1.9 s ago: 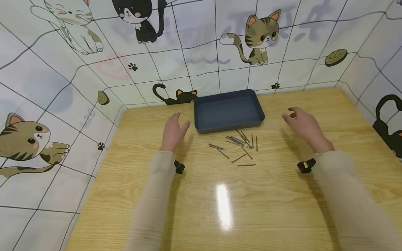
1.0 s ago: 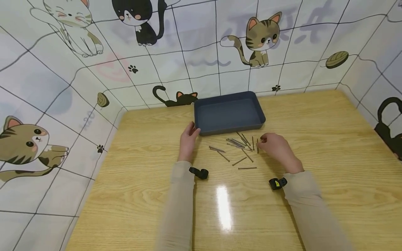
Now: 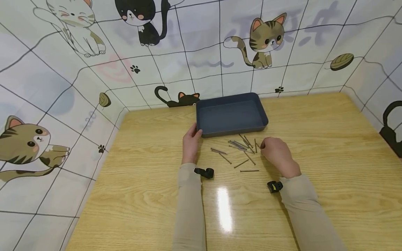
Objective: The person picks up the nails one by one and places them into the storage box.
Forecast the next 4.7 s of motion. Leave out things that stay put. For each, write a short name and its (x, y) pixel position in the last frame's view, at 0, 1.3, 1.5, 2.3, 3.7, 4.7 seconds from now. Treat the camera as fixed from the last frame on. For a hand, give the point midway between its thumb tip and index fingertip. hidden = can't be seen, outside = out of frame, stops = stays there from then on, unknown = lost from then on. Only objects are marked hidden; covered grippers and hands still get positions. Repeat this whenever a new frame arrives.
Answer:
thin metal nail: (259, 146) (263, 146) (259, 142) (248, 129) (228, 112) hidden
right hand: (264, 150) (266, 146) (262, 143) (250, 131) (232, 111) (250, 114)

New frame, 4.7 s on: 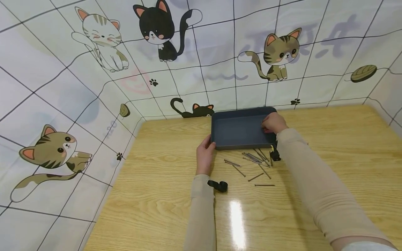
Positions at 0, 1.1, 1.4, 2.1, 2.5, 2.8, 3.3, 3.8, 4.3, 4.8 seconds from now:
right hand: (265, 124) (266, 123) (265, 120) (266, 123) (268, 130) (269, 136) (268, 143) (263, 153) (259, 159) (260, 163)

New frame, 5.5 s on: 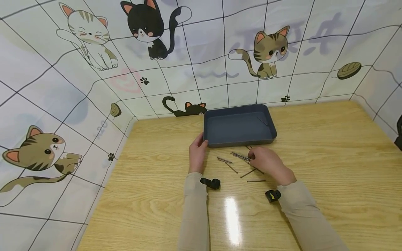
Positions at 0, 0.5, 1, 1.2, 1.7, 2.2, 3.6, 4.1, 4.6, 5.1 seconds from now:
thin metal nail: (246, 157) (247, 154) (247, 149) (247, 146) (249, 144) (252, 137) (255, 116) hidden hidden hidden
right hand: (252, 160) (252, 159) (251, 154) (250, 150) (251, 146) (254, 138) (258, 117) (261, 125) stops

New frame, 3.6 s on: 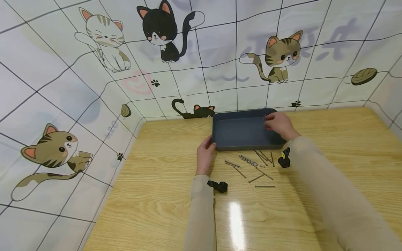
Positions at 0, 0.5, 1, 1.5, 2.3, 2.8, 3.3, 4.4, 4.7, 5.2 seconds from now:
thin metal nail: (265, 120) hidden hidden hidden hidden (268, 131) stops
right hand: (268, 121) (271, 129) (272, 130) (271, 129) (271, 122) (273, 132) (270, 144) (264, 157) (269, 158) (271, 164)

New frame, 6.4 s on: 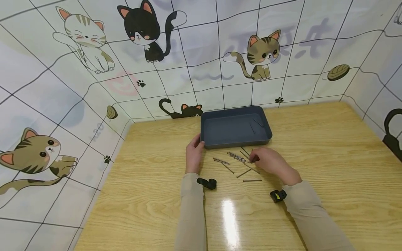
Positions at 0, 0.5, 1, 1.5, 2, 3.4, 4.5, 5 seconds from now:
thin metal nail: hidden hidden hidden hidden (250, 159) (251, 139) (251, 120) hidden
right hand: (256, 162) (254, 164) (255, 164) (254, 163) (252, 161) (252, 141) (254, 115) (257, 126)

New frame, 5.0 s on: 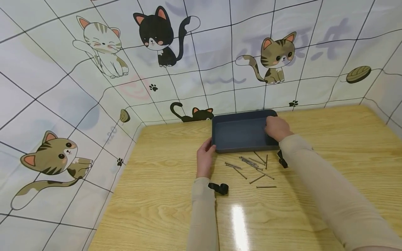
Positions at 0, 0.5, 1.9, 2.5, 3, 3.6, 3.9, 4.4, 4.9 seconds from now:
right hand: (271, 130) (270, 130) (265, 124) (265, 132) (264, 143) (265, 149) (264, 154) (262, 162) (263, 166)

